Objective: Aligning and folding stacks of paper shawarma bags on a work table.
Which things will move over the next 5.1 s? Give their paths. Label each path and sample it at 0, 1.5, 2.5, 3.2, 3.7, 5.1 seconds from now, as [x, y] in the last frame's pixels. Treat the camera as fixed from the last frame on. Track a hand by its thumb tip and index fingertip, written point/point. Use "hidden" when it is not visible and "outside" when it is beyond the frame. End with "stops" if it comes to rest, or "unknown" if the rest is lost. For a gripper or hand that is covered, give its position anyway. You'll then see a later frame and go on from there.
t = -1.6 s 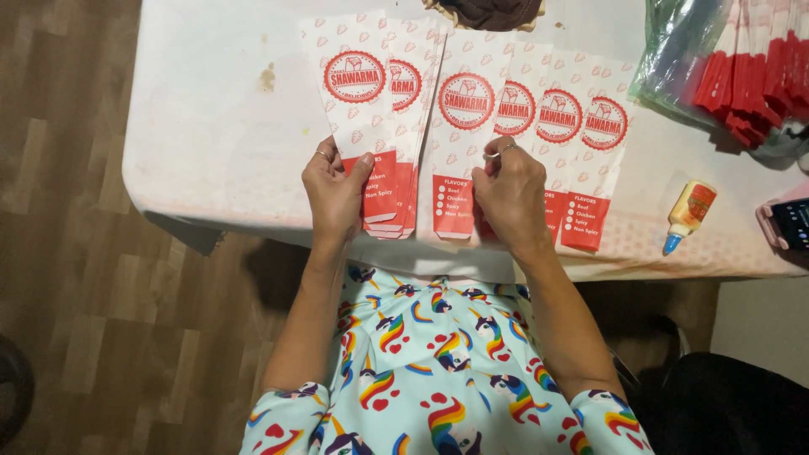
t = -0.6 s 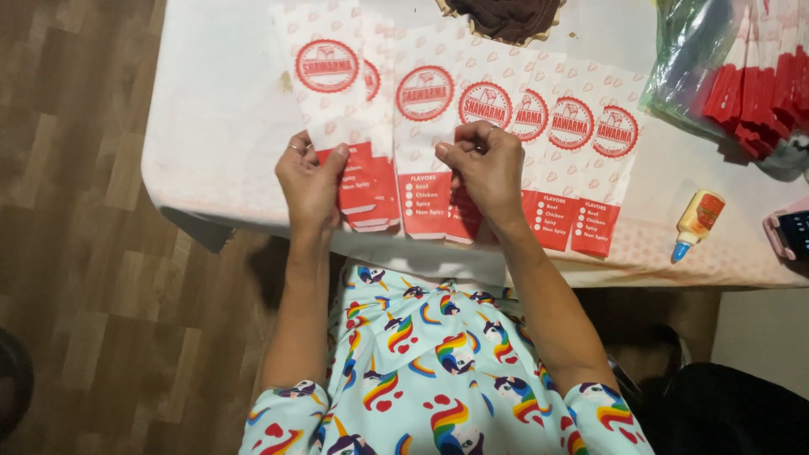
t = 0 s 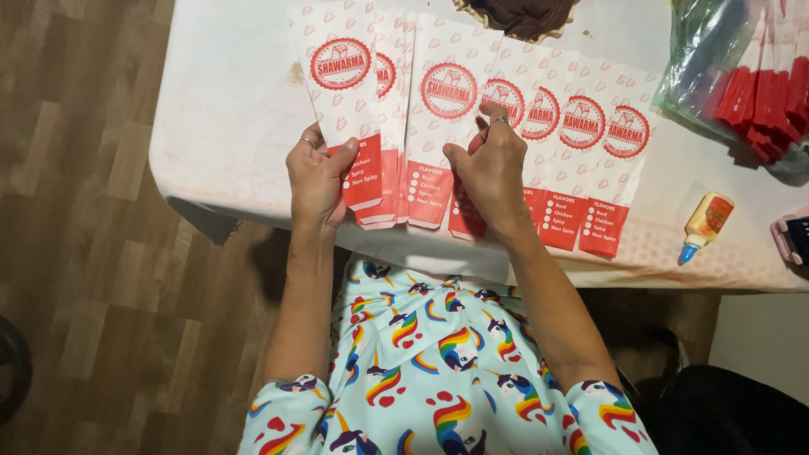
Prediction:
stack of shawarma paper bags: [360, 114] [258, 97] [310, 112] [222, 109] [229, 108] [173, 111]
shawarma paper bag: hidden hidden hidden [329, 95] [344, 106] [344, 106]
left hand: [353, 137]/[338, 121] [255, 120]/[222, 99] [300, 134]/[273, 108] [208, 119]/[190, 114] [218, 121]/[195, 106] [154, 116]/[123, 99]
right hand: [451, 148]/[481, 109] [401, 119]/[425, 108] [341, 116]/[345, 118] [349, 92]/[368, 86] [365, 110]/[377, 73] [317, 95]/[330, 69]

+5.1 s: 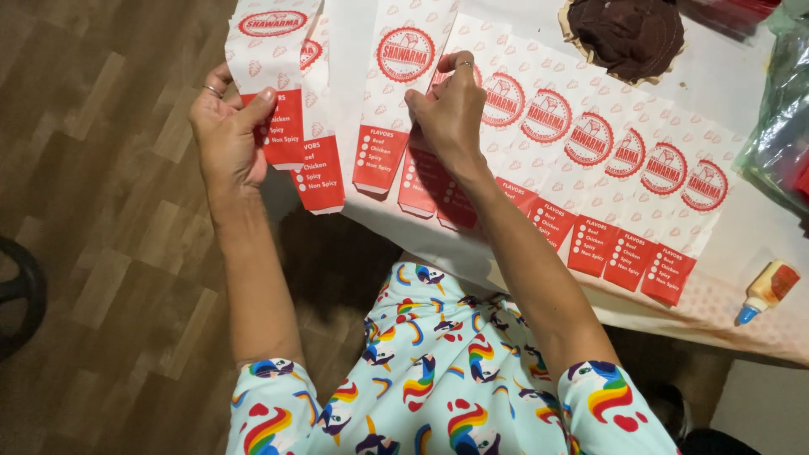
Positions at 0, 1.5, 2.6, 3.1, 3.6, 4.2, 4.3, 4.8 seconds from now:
stack of shawarma paper bags: [288, 88] [266, 51] [368, 42] outside [609, 6] [695, 17] stops
shawarma paper bag: hidden [357, 84] hidden [339, 79] stops
left hand: [273, 91]/[245, 70] [241, 15]/[226, 3] [346, 58]/outside [422, 91]/[401, 35] [471, 142]/[470, 110] [637, 289]/[635, 288] [644, 291]/[646, 288] [645, 289]/[658, 248]
right hand: [418, 97]/[438, 75] [377, 79]/[388, 81] [395, 32]/[400, 43] [546, 6]/[556, 32] unknown

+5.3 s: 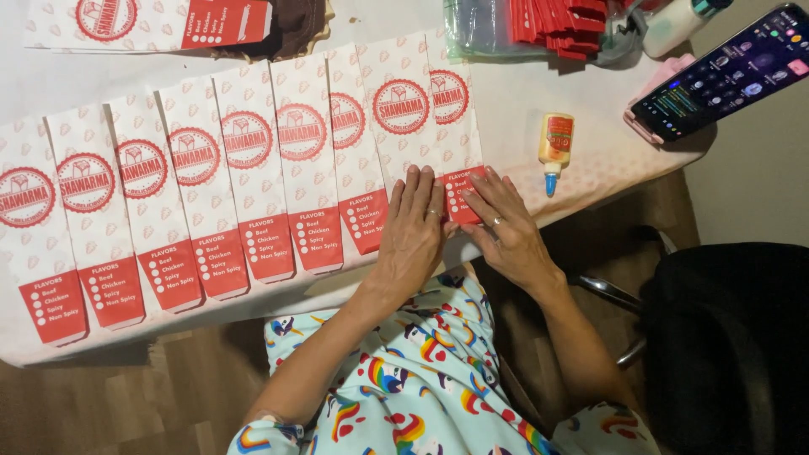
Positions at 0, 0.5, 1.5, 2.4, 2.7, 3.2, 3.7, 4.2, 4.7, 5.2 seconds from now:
shawarma paper bag: [455, 129] [457, 130] [457, 130] [461, 125] [495, 127] [505, 120] [509, 116] [517, 117] stops
shawarma paper bag: [407, 139] [410, 143] [410, 143] [410, 143] [410, 143] [409, 143] [434, 134] [462, 128] stops
glue bottle with blue tip: [555, 145] [555, 145] [555, 145] [584, 152] [592, 147] [593, 156] stops
plastic pack with folded red bags: [531, 25] [528, 11] outside [517, 13] stops
left hand: [459, 222]/[441, 183] [448, 217]/[442, 189] [446, 214]/[434, 191] [488, 199]/[474, 159] [523, 199]/[514, 159] [464, 201]/[457, 177] [465, 225]/[460, 190] [493, 213]/[485, 180] [491, 213]/[489, 183] [384, 239]/[374, 208]
right hand: [460, 226]/[462, 192] [528, 59]/outside [520, 2]/outside [570, 158]/[585, 132] [564, 159]/[584, 143] [530, 214]/[530, 201] [512, 206]/[513, 191] [515, 205]/[516, 188] [518, 203]/[521, 186] [484, 213]/[488, 197]

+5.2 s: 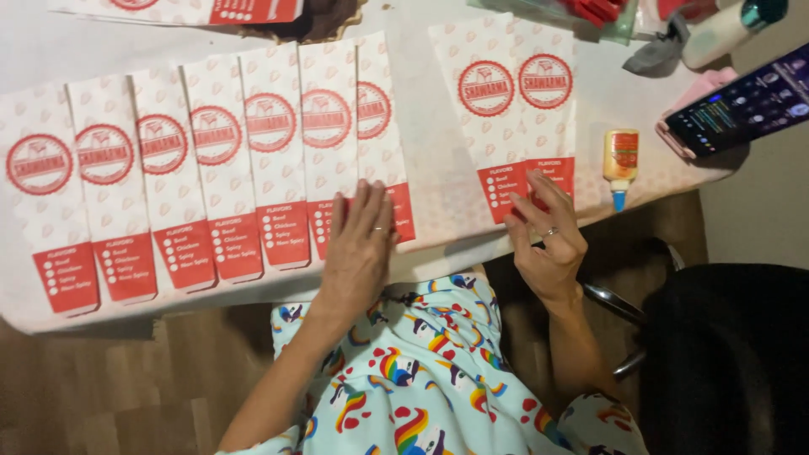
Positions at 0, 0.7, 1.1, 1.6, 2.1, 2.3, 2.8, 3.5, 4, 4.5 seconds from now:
shawarma paper bag: [380, 143] [410, 139] [425, 137] [452, 129] stops
shawarma paper bag: [329, 154] [329, 154] [329, 154] [329, 154] [326, 153] [327, 152] [350, 148] [394, 140] stops
shawarma paper bag: [276, 158] [276, 158] [276, 158] [276, 158] [276, 158] [276, 158] [292, 156] stops
left hand: [400, 230]/[393, 198] [437, 233]/[424, 204] [438, 231]/[431, 202] [465, 223]/[458, 194] [362, 217]/[359, 194] [347, 223]/[338, 193] [391, 212]/[379, 182] [405, 242]/[405, 225] [416, 243]/[416, 231] [424, 240]/[421, 233]
right hand: [506, 212]/[512, 195] [438, 231]/[435, 216] [448, 229]/[445, 216] [501, 218]/[501, 199] [473, 223]/[471, 205] [445, 227]/[439, 210] [447, 227]/[442, 205] [440, 238]/[439, 220] [423, 244]/[422, 231] [430, 239]/[430, 233]

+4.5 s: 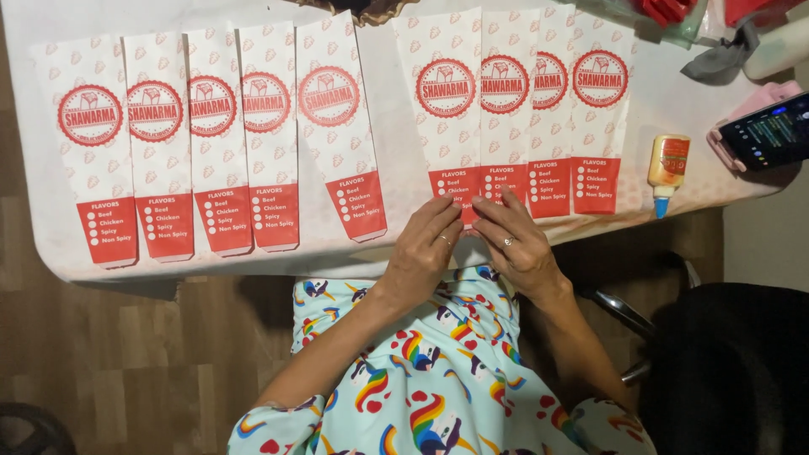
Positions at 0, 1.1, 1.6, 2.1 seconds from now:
left hand: [464, 228]/[462, 221] [449, 222]/[455, 214] [442, 221]/[456, 216] [373, 198]/[361, 162]
right hand: [470, 228]/[470, 222] [479, 217]/[473, 208] [477, 214]/[472, 204] [479, 217]/[467, 208]

